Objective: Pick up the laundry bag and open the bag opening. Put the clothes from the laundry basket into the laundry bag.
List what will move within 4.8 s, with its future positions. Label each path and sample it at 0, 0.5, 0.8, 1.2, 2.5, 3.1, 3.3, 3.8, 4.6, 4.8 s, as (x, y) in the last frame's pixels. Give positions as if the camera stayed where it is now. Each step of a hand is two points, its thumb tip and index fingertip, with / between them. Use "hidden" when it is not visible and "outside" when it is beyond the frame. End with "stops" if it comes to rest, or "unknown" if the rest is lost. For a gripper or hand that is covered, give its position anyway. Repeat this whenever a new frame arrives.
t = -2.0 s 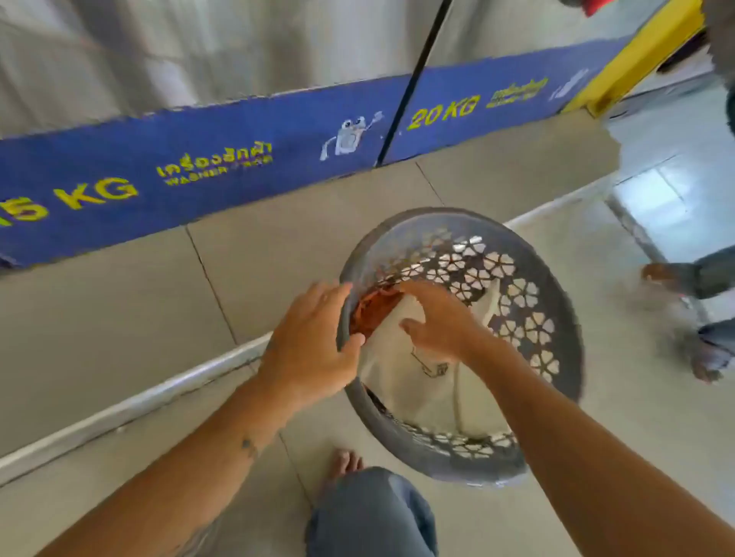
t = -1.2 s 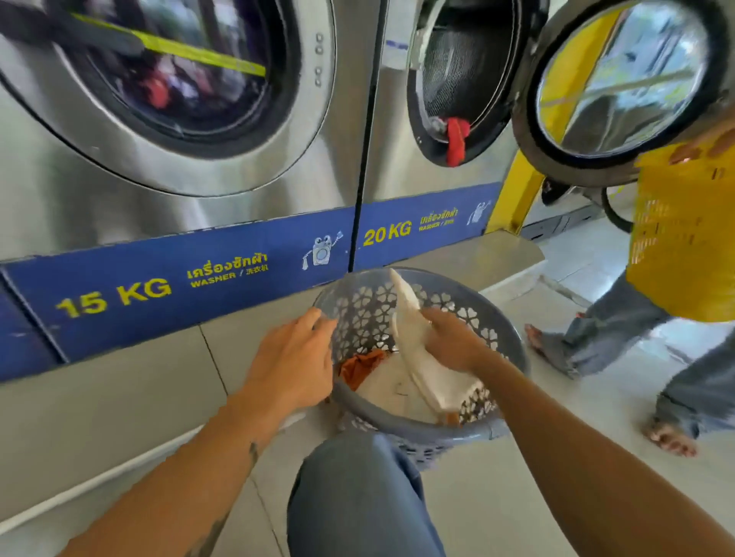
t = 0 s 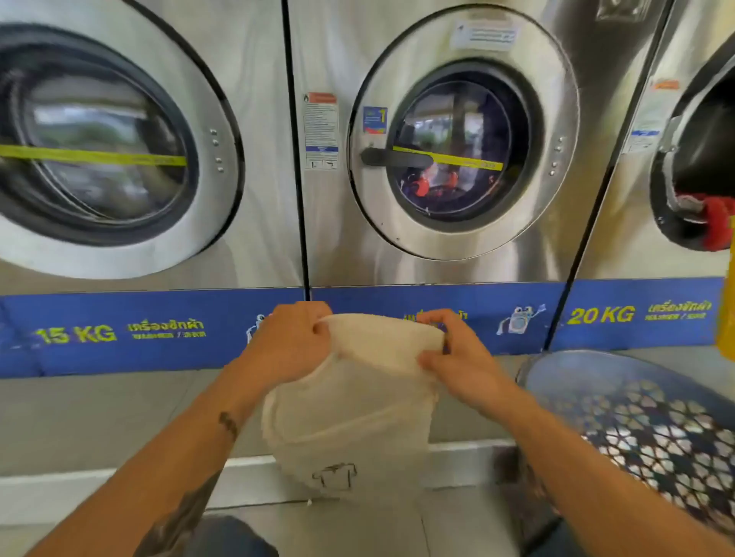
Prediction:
cream mesh laundry bag: (350, 408) (429, 423) (454, 400) (475, 397) (496, 404) (485, 410) (476, 419) (436, 417) (463, 435) (449, 431)
orange garment: (567, 453) (567, 453) (567, 453) (567, 453) (599, 496) (563, 388) (512, 381) (518, 420) (497, 420) (493, 456)
left hand: (315, 321)/(323, 337) (411, 432)/(405, 345) (451, 375)/(462, 333) (471, 365)/(491, 364) (475, 387)/(499, 373) (459, 382)/(487, 358) (465, 378)/(478, 356) (429, 380)/(456, 348) (452, 394)/(476, 362) (441, 387)/(466, 354)
right hand: (424, 362)/(415, 328) (440, 364)/(436, 343) (489, 345)/(493, 333) (492, 363)/(485, 358) (548, 511)/(540, 490) (564, 378)/(563, 354) (503, 388)/(504, 357) (464, 445)/(453, 412) (494, 414)/(500, 389) (458, 468)/(450, 413)

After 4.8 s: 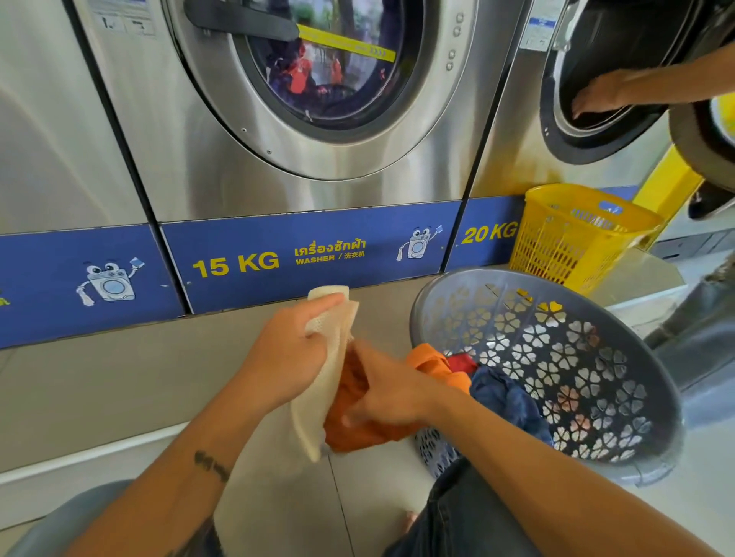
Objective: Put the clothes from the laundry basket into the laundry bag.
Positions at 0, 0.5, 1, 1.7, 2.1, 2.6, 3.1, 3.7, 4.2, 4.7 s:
cream mesh laundry bag: (312, 402) (293, 396) (305, 399) (306, 430) (308, 452) (291, 445) (288, 420) (279, 417) (281, 394) (283, 380)
gray plastic laundry basket: (543, 374) (543, 374) (543, 374) (543, 376) (526, 383) (478, 397) stops
orange garment: (379, 402) (356, 389) (350, 432) (333, 439) (333, 456) (323, 444) (324, 400) (308, 402) (330, 437) (317, 410)
dark blue garment: (509, 402) (509, 402) (509, 402) (509, 402) (509, 402) (509, 402) (442, 447) (429, 432) (374, 420) (374, 408)
left hand: (316, 339)/(345, 295) (284, 325)/(316, 278) (304, 334)/(339, 292) (297, 343)/(326, 302) (316, 359)/(333, 323) (286, 366)/(317, 335) (290, 336)/(316, 312) (262, 318)/(301, 290) (282, 307)/(321, 266) (282, 300)/(320, 260)
right hand: (340, 424)/(334, 362) (359, 404)/(357, 374) (342, 404)/(309, 389) (414, 338)/(411, 310) (423, 396)/(428, 366) (385, 399)/(376, 397) (412, 474)/(388, 433) (425, 401)/(424, 394) (320, 391)/(319, 377) (359, 419)/(346, 398)

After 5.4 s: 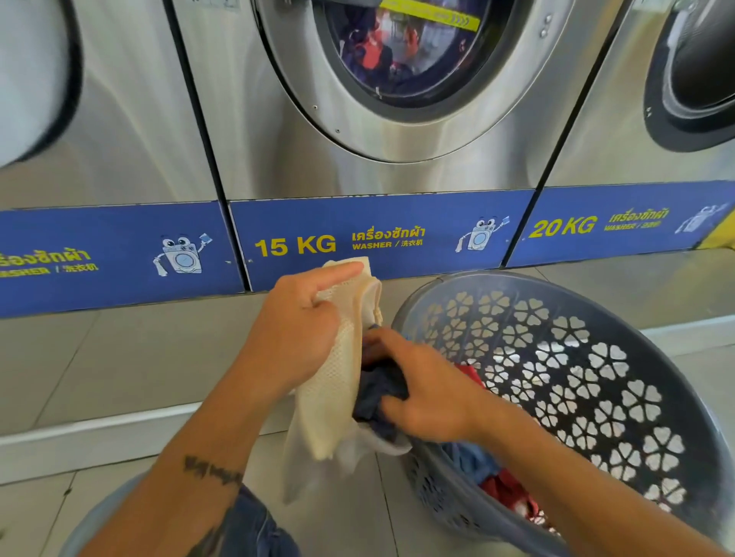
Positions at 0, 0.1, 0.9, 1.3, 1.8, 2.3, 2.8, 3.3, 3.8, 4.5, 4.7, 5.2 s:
cream mesh laundry bag: (330, 390) (325, 395) (321, 400) (319, 414) (320, 404) (320, 409) (280, 402) (282, 500) (310, 497) (335, 477) (337, 467) (328, 473)
dark blue garment: (402, 408) (414, 405) (372, 415) (389, 408) (387, 394) (384, 407) (335, 391) (313, 473) (322, 495) (337, 473) (340, 466) (325, 472)
red drawstring garment: (500, 477) (500, 477) (500, 477) (500, 477) (500, 477) (500, 477) (500, 477) (500, 477) (500, 477) (500, 477) (454, 423) (456, 426)
left hand: (319, 308)/(363, 262) (315, 307)/(360, 260) (324, 310)/(365, 279) (331, 311)/(367, 282) (317, 314)/(364, 274) (328, 305)/(361, 271) (255, 323)/(303, 277) (248, 425)/(267, 416) (281, 425)/(298, 389) (321, 419)/(328, 375) (330, 414)/(338, 376) (312, 424)/(322, 387)
right hand: (375, 402)/(353, 348) (391, 386)/(398, 307) (370, 423)/(344, 394) (429, 437)/(393, 402) (359, 421)/(361, 424) (394, 392)/(394, 366) (301, 436)/(288, 402) (336, 515)/(327, 475) (323, 457)/(296, 450) (444, 443)/(429, 384) (454, 467)/(434, 391) (469, 435)/(451, 392)

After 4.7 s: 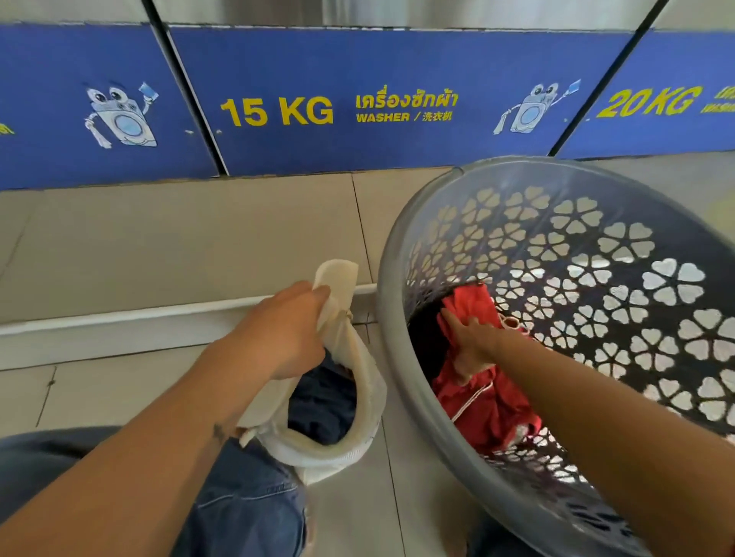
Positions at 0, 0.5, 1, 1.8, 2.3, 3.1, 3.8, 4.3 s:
cream mesh laundry bag: (322, 396) (310, 401) (291, 435) (264, 417) (255, 431) (185, 442) (199, 471) (149, 433)
dark blue garment: (323, 402) (306, 405) (345, 421) hidden hidden hidden hidden hidden
red drawstring garment: (482, 379) (494, 389) hidden hidden hidden hidden hidden hidden
left hand: (314, 336)/(327, 289) (291, 347)/(306, 301) (287, 351)/(311, 273) (255, 332)/(273, 200) (283, 321)/(300, 208) (228, 318)/(252, 181) (245, 355)/(262, 185) (167, 308)/(179, 160)
right hand: (458, 388)/(444, 306) (482, 360)/(466, 309) (513, 339)/(518, 254) (378, 379)/(331, 358) (427, 372)/(413, 369) (409, 456)/(396, 281) (291, 393)/(277, 363) (378, 398)/(389, 233)

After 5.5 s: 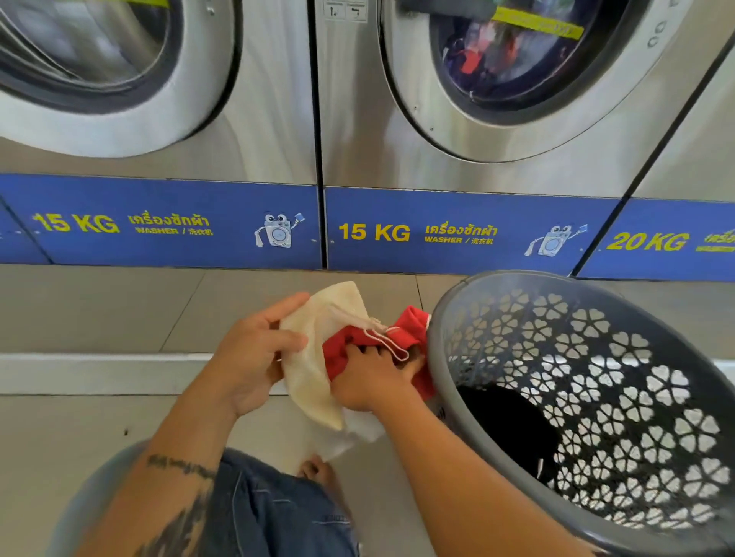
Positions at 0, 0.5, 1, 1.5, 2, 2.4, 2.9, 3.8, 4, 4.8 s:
cream mesh laundry bag: (325, 368) (337, 437) (338, 422) (358, 411) (364, 433) (378, 425) (387, 400) (378, 416) (372, 425) (346, 464)
dark blue garment: hidden hidden hidden hidden hidden (400, 416) (408, 402) (404, 414) (400, 420) hidden
red drawstring garment: (377, 350) (359, 418) (358, 421) (353, 402) (370, 417) (381, 413) (394, 407) (385, 405) (378, 408) hidden
black garment with patterned trim: (509, 427) (509, 427) (509, 427) (509, 427) (509, 427) (509, 427) (509, 427) (494, 350) (501, 305) (408, 368)
left hand: (305, 348)/(314, 299) (326, 392)/(325, 362) (337, 380)/(337, 350) (329, 366)/(334, 335) (347, 375)/(350, 349) (360, 373)/(364, 340) (383, 362)/(386, 333) (358, 364)/(365, 336) (344, 373)/(350, 341) (332, 374)/(336, 348)
right hand: (340, 375)/(349, 344) (358, 437)/(378, 374) (351, 414)/(357, 393) (353, 426)/(363, 383) (363, 388)/(352, 360) (475, 370)/(473, 345) (455, 467)/(453, 405) (500, 345)/(495, 333) (488, 293)/(499, 269) (367, 421)/(361, 370)

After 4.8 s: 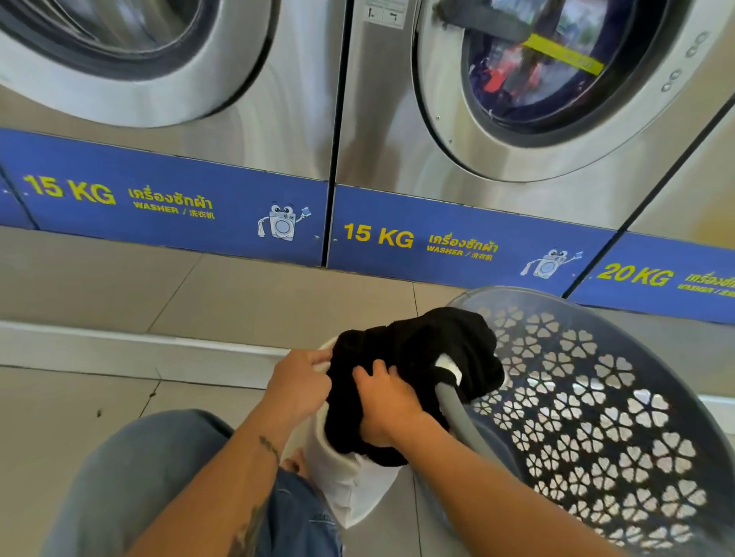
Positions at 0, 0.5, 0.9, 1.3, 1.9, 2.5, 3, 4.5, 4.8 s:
cream mesh laundry bag: (339, 465) (333, 467) (330, 453) (334, 445) (322, 436) (322, 427) (337, 419) (344, 423) (336, 422)
black garment with patterned trim: (408, 373) (366, 393) (356, 396) (371, 390) (362, 411) (354, 416) (350, 432) (345, 422) (334, 411)
left hand: (332, 372)/(338, 346) (336, 386)/(343, 366) (330, 390)/(340, 358) (323, 366)/(328, 335) (320, 371)/(327, 343) (314, 371)/(325, 338) (311, 378)/(336, 351) (331, 374)/(347, 367) (329, 367)/(342, 359)
right hand: (361, 423)/(358, 371) (329, 464)/(321, 423) (352, 403)/(383, 360) (357, 404)/(353, 376) (342, 404)/(340, 384) (357, 401)/(351, 397) (328, 422)/(330, 394) (346, 463)/(355, 424) (334, 418)/(337, 385)

